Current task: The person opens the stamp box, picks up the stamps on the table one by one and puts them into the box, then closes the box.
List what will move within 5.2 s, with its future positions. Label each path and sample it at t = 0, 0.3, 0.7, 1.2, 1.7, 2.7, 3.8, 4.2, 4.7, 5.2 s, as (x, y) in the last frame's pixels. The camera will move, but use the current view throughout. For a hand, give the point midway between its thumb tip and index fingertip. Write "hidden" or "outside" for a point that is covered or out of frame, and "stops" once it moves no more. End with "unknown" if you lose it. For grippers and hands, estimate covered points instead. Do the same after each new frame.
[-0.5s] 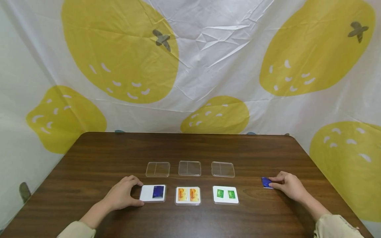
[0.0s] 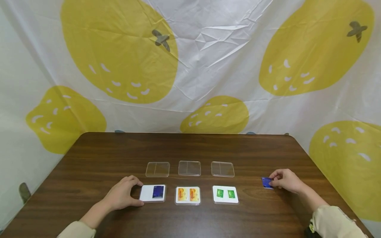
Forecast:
dark blue stamp: (267, 183) (268, 183) (267, 184) (261, 180) (236, 174) (182, 178) (149, 191) (147, 191) stops
right hand: (267, 178) (267, 178) (268, 176) (264, 173) (241, 167) (191, 172) (160, 181) (158, 182) stops

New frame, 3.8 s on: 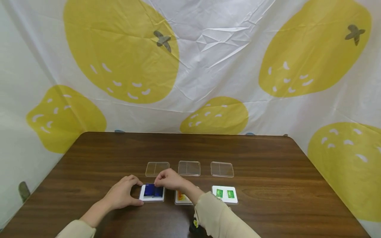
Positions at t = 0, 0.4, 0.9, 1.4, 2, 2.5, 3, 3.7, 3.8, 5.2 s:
clear plastic lid: (158, 169) (158, 169) (158, 169) (158, 169) (158, 169) (158, 169) (157, 170) (157, 171) (157, 175) (152, 192)
right hand: (160, 181) (158, 182) (157, 182) (157, 182) (157, 175) (166, 165) (168, 166) (168, 170) (168, 173) (163, 188)

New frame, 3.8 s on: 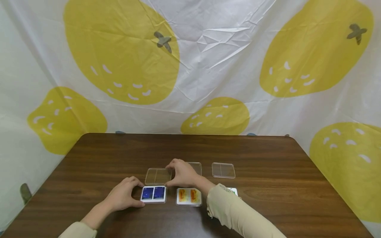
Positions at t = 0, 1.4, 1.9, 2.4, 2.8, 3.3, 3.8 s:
clear plastic lid: (158, 177) (153, 194) (155, 195) (155, 195) (149, 193) stops
left hand: (150, 192) (150, 191) (151, 191) (151, 191) (155, 187) (179, 189) (183, 192)
right hand: (169, 174) (165, 190) (166, 190) (166, 190) (173, 176) (197, 166) (199, 167)

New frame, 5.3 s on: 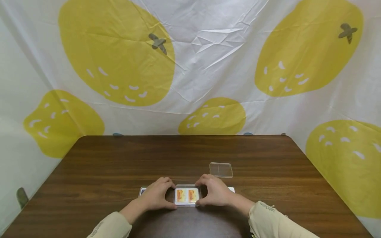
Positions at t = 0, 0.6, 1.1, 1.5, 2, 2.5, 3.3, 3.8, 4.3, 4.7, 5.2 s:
clear plastic lid: (221, 170) (221, 170) (221, 170) (221, 170) (221, 170) (221, 170) (220, 170) (224, 174) (227, 188) (223, 194) (223, 194)
left hand: (179, 193) (179, 193) (179, 193) (179, 193) (193, 186) (214, 189) stops
right hand: (198, 190) (196, 192) (196, 192) (196, 191) (217, 167) (227, 166) (226, 168) (230, 172) (234, 184) (231, 189) (229, 190)

